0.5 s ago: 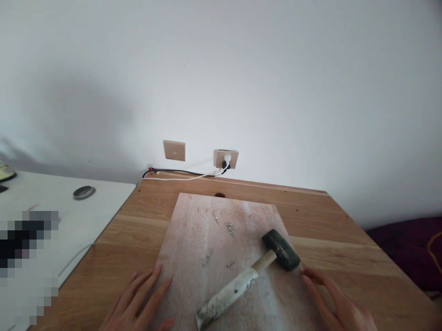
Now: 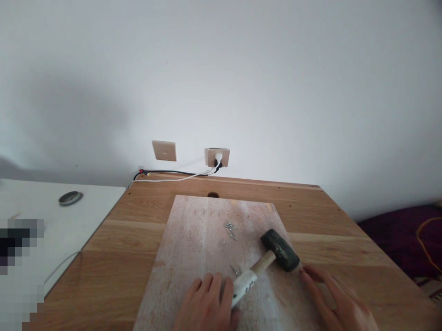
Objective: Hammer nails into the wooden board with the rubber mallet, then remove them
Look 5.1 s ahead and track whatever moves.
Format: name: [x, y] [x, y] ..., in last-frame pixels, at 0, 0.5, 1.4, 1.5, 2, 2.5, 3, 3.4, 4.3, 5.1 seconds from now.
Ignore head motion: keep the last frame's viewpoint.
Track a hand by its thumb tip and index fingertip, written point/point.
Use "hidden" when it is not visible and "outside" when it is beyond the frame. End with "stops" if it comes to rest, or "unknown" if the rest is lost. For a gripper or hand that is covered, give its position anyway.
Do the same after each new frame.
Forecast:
rubber mallet with white handle: [251, 275] [226, 244] [197, 205] [205, 209] [224, 217] [230, 216] [233, 219] [230, 210] [222, 206] [221, 207]
small metal nail: [233, 270] [233, 270] [233, 270] [233, 270] [233, 270] [233, 270] [233, 270] [243, 269] [254, 212] [249, 213]
left hand: [228, 308]/[229, 288] [208, 275]/[206, 284] [190, 222]/[180, 235] [195, 222]/[186, 233] [214, 226]/[204, 232] [223, 225]/[212, 232] [226, 228]/[216, 233] [223, 219]/[212, 229] [214, 216]/[204, 226] [213, 216]/[203, 225]
right hand: [310, 283]/[302, 273] [287, 276]/[278, 268] [265, 218]/[262, 221] [267, 215]/[263, 218] [262, 216]/[258, 219] [261, 217]/[262, 215] [269, 216]/[271, 204] [240, 287]/[244, 291] [254, 214]/[251, 218] [249, 215]/[246, 216]

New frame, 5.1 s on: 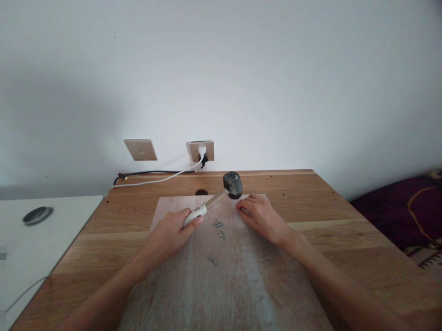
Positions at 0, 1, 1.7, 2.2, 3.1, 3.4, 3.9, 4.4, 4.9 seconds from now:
rubber mallet with white handle: [209, 205] [211, 217] [186, 210] [186, 211] [188, 213] [196, 218] [199, 221] [187, 213] [182, 211]
small metal nail: [213, 260] [213, 260] [204, 268] [229, 207] [228, 211] [227, 213] hidden hidden hidden
small metal nail: hidden hidden hidden hidden hidden hidden hidden [219, 234] [220, 206]
left hand: [199, 217]/[189, 228] [199, 231]/[190, 240] [178, 226]/[170, 239] [178, 227]/[169, 240] [180, 228]/[172, 242] [185, 233]/[176, 246] [188, 235]/[180, 246] [179, 229]/[172, 241] [174, 227]/[167, 240]
right hand: [240, 210]/[237, 212] [250, 216]/[245, 206] [207, 266]/[210, 272] [232, 208]/[226, 208] [230, 211]/[226, 205] [231, 211]/[230, 193] [239, 212]/[237, 205] [223, 239]/[221, 244] [223, 208]/[219, 212]

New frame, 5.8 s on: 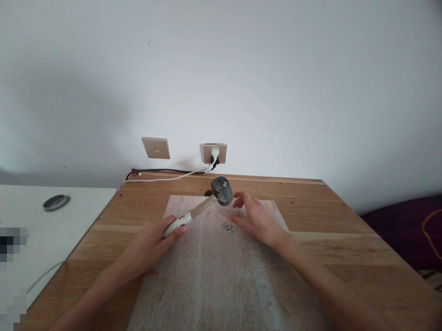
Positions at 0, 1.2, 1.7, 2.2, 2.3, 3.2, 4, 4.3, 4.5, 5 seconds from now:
rubber mallet with white handle: [194, 213] [185, 206] [183, 214] [181, 221] [185, 222] [174, 219] [170, 216] [166, 214] [167, 215] [170, 218]
small metal nail: hidden [222, 207] [216, 211] [216, 214] hidden hidden hidden hidden hidden hidden
small metal nail: hidden hidden hidden hidden hidden [221, 224] [211, 212] [206, 212] stops
left hand: [184, 227]/[174, 239] [177, 219]/[173, 229] unknown
right hand: [232, 215]/[233, 201] [226, 212]/[219, 211] [220, 213]/[216, 215] [220, 215]/[217, 201] [222, 215]/[219, 198] [228, 227]/[223, 230] [215, 214]/[210, 216] [209, 214]/[208, 218] [209, 214]/[208, 219] [208, 216]/[208, 207]

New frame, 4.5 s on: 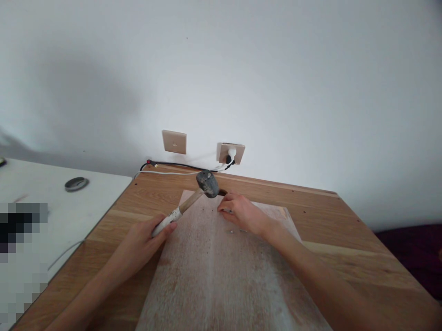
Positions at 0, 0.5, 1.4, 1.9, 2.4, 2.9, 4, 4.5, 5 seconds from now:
rubber mallet with white handle: [182, 208] [186, 212] [183, 210] [180, 206] [178, 207] [179, 207] [183, 218] stops
small metal nail: hidden hidden [243, 227] [225, 209] [213, 210] [212, 210] hidden hidden hidden
left hand: [176, 224]/[170, 234] [178, 227]/[170, 238] [174, 224]/[168, 235] [172, 222]/[167, 232] [171, 221]/[165, 233] [171, 222]/[165, 233] [173, 233]/[165, 245] unknown
right hand: [221, 212]/[220, 218] [220, 215]/[221, 205] [247, 228]/[242, 228] [229, 212]/[223, 215] [217, 209]/[214, 215] [217, 211]/[209, 204] [232, 216]/[227, 207] [235, 236]/[230, 236] [233, 228]/[228, 230]

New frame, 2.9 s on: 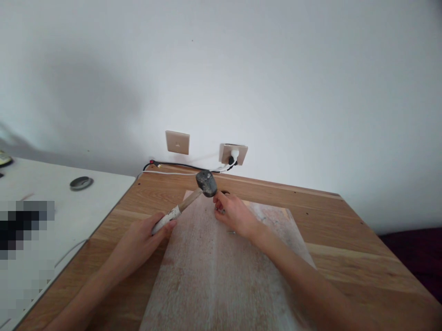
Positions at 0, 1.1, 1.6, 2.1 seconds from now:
rubber mallet with white handle: [182, 207] [186, 218] stops
small metal nail: [233, 232] [233, 232] [232, 231] [230, 223]
left hand: [175, 221]/[168, 233] [177, 232]/[168, 244] unknown
right hand: [219, 211]/[212, 205] [235, 216]/[230, 207] [237, 236]/[232, 236] [235, 229]/[231, 230]

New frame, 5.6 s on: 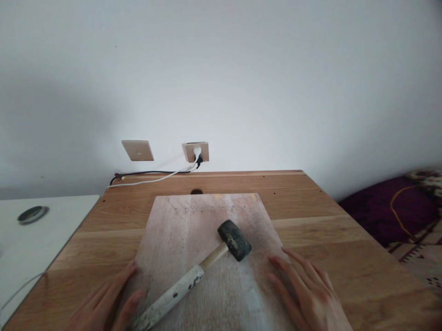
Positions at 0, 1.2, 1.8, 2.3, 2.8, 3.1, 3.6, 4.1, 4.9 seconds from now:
rubber mallet with white handle: [199, 271] [199, 271] [199, 271] [215, 262] [249, 250] [244, 250] stops
pale wooden board: [209, 262] [298, 247] [218, 257] [215, 255] stops
right hand: [276, 279]/[270, 261] [383, 275]/[361, 258] [293, 262]/[280, 250] [238, 259]/[218, 253] [264, 249]/[247, 244] [251, 185]/[245, 185] [244, 198]/[238, 188] [245, 199]/[241, 191] [240, 194]/[237, 189]

